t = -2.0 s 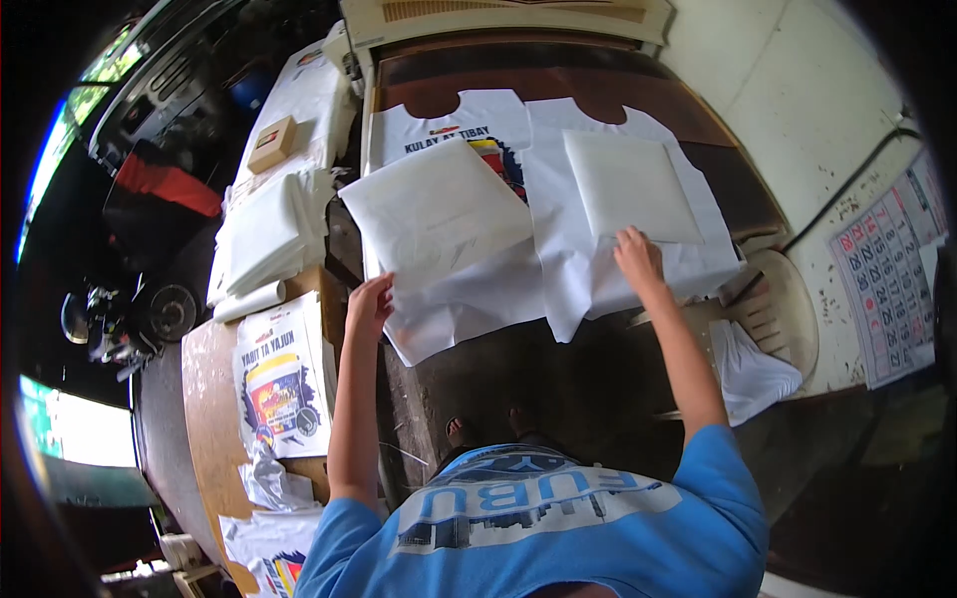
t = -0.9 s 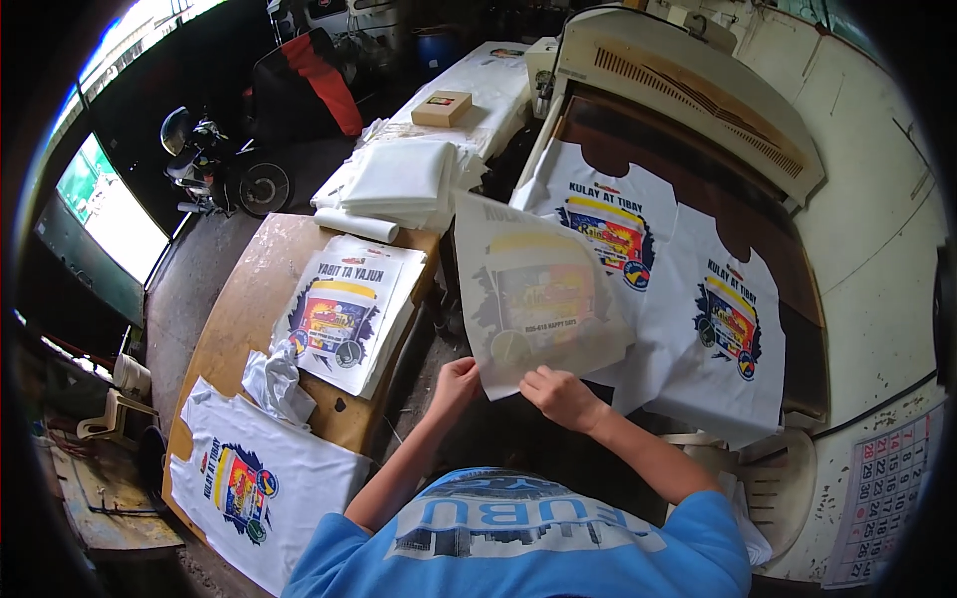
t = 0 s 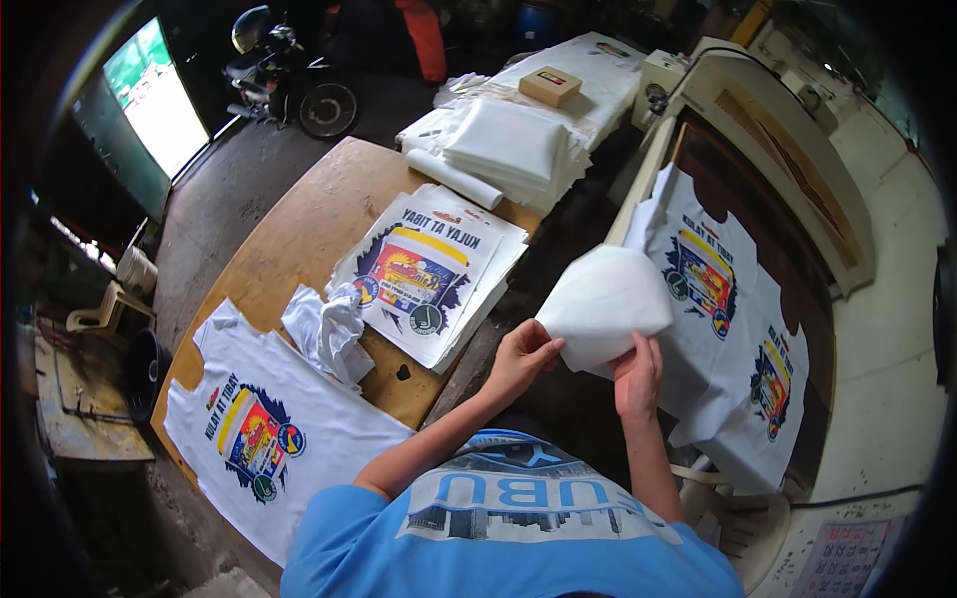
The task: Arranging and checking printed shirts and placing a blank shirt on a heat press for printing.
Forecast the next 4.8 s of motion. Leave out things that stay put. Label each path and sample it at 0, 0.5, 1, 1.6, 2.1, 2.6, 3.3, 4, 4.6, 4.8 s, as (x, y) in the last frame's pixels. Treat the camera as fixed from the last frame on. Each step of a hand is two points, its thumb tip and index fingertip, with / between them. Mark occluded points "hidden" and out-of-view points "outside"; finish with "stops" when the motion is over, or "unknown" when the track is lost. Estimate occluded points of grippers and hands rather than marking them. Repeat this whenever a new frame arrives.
white transfer paper sheet: (604, 306) (537, 180) (541, 113) (508, 142) stops
white transfer paper sheet: (607, 314) (540, 173) (544, 113) (508, 144) hidden hidden hidden hidden hidden hidden
white printed shirt: (769, 381) (769, 381) (769, 381) (769, 381) (769, 381) (769, 381) (764, 392) (803, 315) (709, 298) (697, 310)
left hand: (560, 340)/(554, 345) (370, 362)/(351, 366) (386, 351)/(363, 369) (375, 372)/(345, 388) (378, 358)/(346, 370) (435, 367)/(433, 352) (665, 418)/(663, 421) (800, 188)/(795, 183) (579, 306)/(575, 309) (573, 327)/(567, 325)
right hand: (641, 332)/(635, 315) (585, 124)/(584, 122) (520, 142)/(524, 144) (484, 172)/(484, 172) (469, 251)/(465, 247) (568, 444)/(561, 442) (734, 487)/(744, 485) (892, 409)/(891, 397) (752, 415)/(751, 425) (726, 424)/(725, 428)

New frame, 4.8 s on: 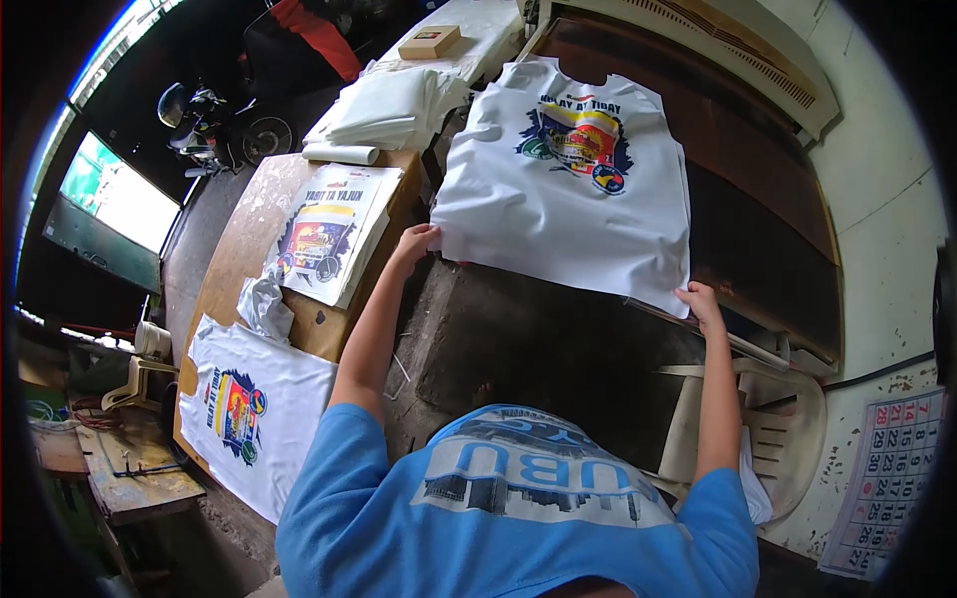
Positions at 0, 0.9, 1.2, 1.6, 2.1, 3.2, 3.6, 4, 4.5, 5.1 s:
white printed shirt: (571, 167) (558, 191) (542, 335) (474, 516) (347, 588) (145, 437) (223, 443) (236, 441) (244, 429) (264, 440)
white printed shirt: (570, 165) (557, 193) (542, 323) (478, 472) (376, 530) (152, 429) (248, 425) (265, 425) (272, 418) hidden
left hand: (439, 227)/(440, 230) (418, 243)/(421, 253) (427, 435)/(429, 441) (322, 519)/(328, 514) outside (145, 553)/(142, 544) (282, 530)/(286, 530) (313, 533)/(320, 535) (336, 534)/(340, 537) (354, 524)/(356, 522)
right hand: (677, 289)/(678, 294) (700, 306)/(701, 309) (644, 431)/(646, 428) (637, 351)/(634, 348) (497, 342)/(484, 329) (162, 283)/(160, 284) (300, 343)/(300, 341) (338, 350)/(342, 351) (370, 356)/(375, 354) (483, 516)/(480, 511)

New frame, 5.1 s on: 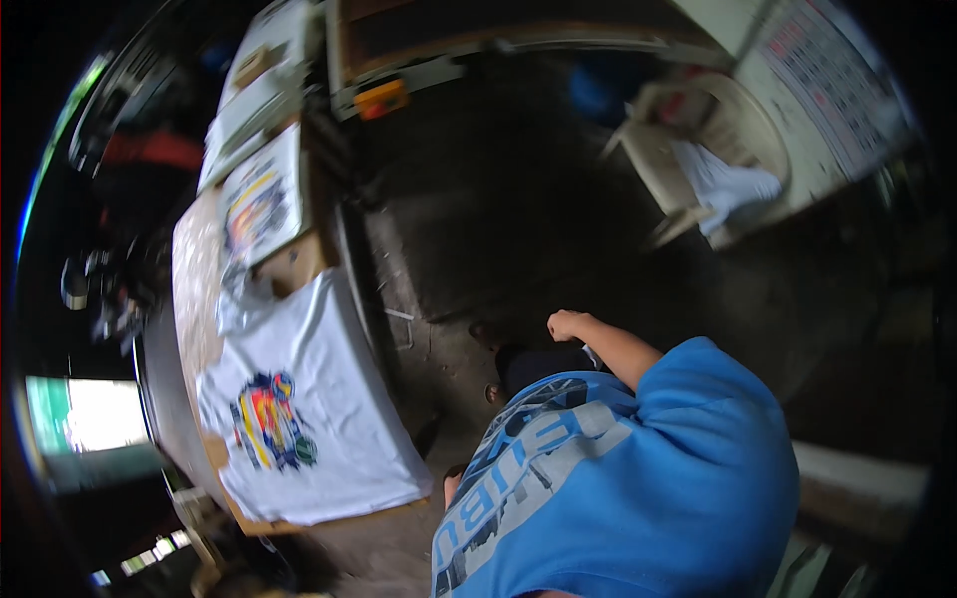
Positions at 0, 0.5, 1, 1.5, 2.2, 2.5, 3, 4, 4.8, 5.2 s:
blank white shirt: (725, 187) (725, 187) (725, 187) (725, 187) (713, 188) (721, 186) (681, 123) (555, 225) (593, 211) (611, 163)
blank white shirt: hidden hidden hidden hidden (699, 202) (701, 201) (661, 134) (535, 218) (571, 227) (592, 183)
left hand: (461, 467)/(461, 466) (470, 398)/(472, 397) (576, 294)/(574, 296) (603, 228)/(599, 229) (696, 228)/(690, 229) (725, 199)/(726, 215) (671, 116)/(692, 114) (621, 172)/(613, 177) (589, 152)/(585, 153) (601, 122)/(608, 127)
right hand: (557, 335)/(551, 336) (638, 348)/(633, 350) (719, 299)/(715, 301) (731, 234)/(729, 235) (758, 200)/(764, 197) (737, 160)/(734, 161) (742, 81)/(723, 82) (633, 146)/(628, 158) (638, 96)/(640, 108) (645, 103)/(647, 109)

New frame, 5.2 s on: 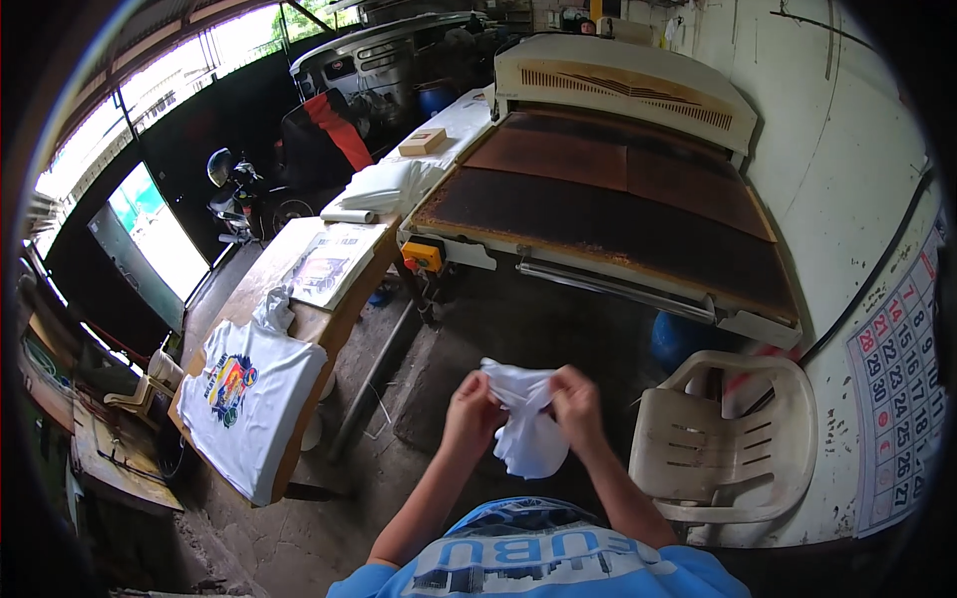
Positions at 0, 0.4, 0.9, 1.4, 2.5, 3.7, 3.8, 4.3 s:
blank white shirt: (523, 419) (438, 406) (433, 377) (449, 197) (509, 205) (457, 191) (437, 187) (461, 145)
blank white shirt: (531, 425) (664, 408) (738, 378) (721, 265) stops
left hand: (482, 380)/(485, 388) (313, 430)/(321, 401) (373, 301)/(377, 295) (418, 183)/(413, 169) (441, 226)/(435, 227) (403, 110)/(413, 113) (378, 104)/(387, 108) (348, 78)/(352, 72)
right hand: (556, 381)/(554, 389) (788, 396)/(779, 384) (805, 251)/(798, 243) (523, 243)/(513, 205) (538, 248)/(533, 258) (502, 271)/(497, 271) (535, 237)/(530, 241) (636, 135)/(624, 132)

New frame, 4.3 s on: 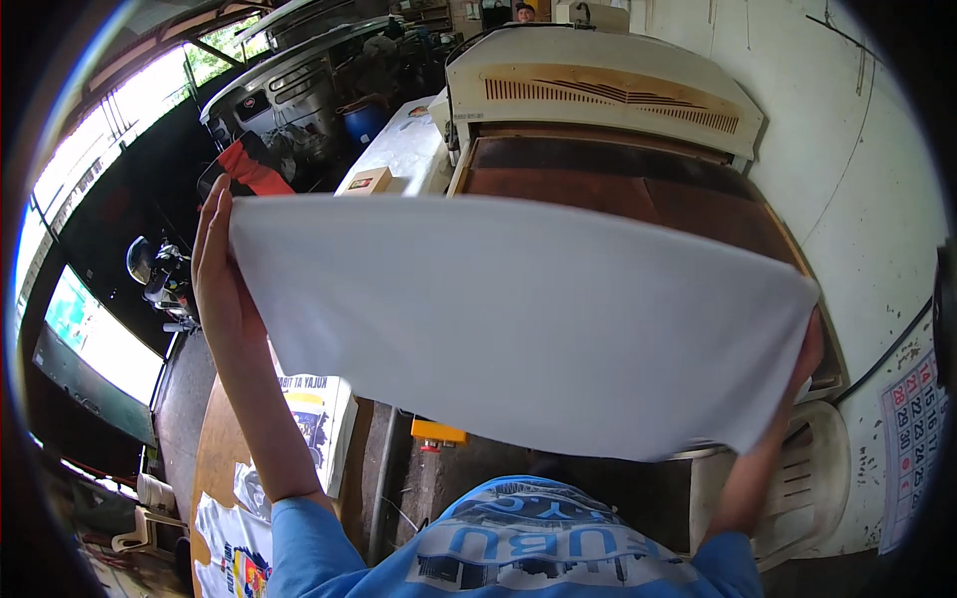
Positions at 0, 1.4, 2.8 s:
blank white shirt: (523, 321) (580, 161) (563, 245)
left hand: (226, 204)/(234, 175) (462, 159)/(457, 145) (426, 325)/(427, 314)
right hand: (814, 312)/(788, 289) (691, 166)/(686, 165) (695, 328)/(698, 331)

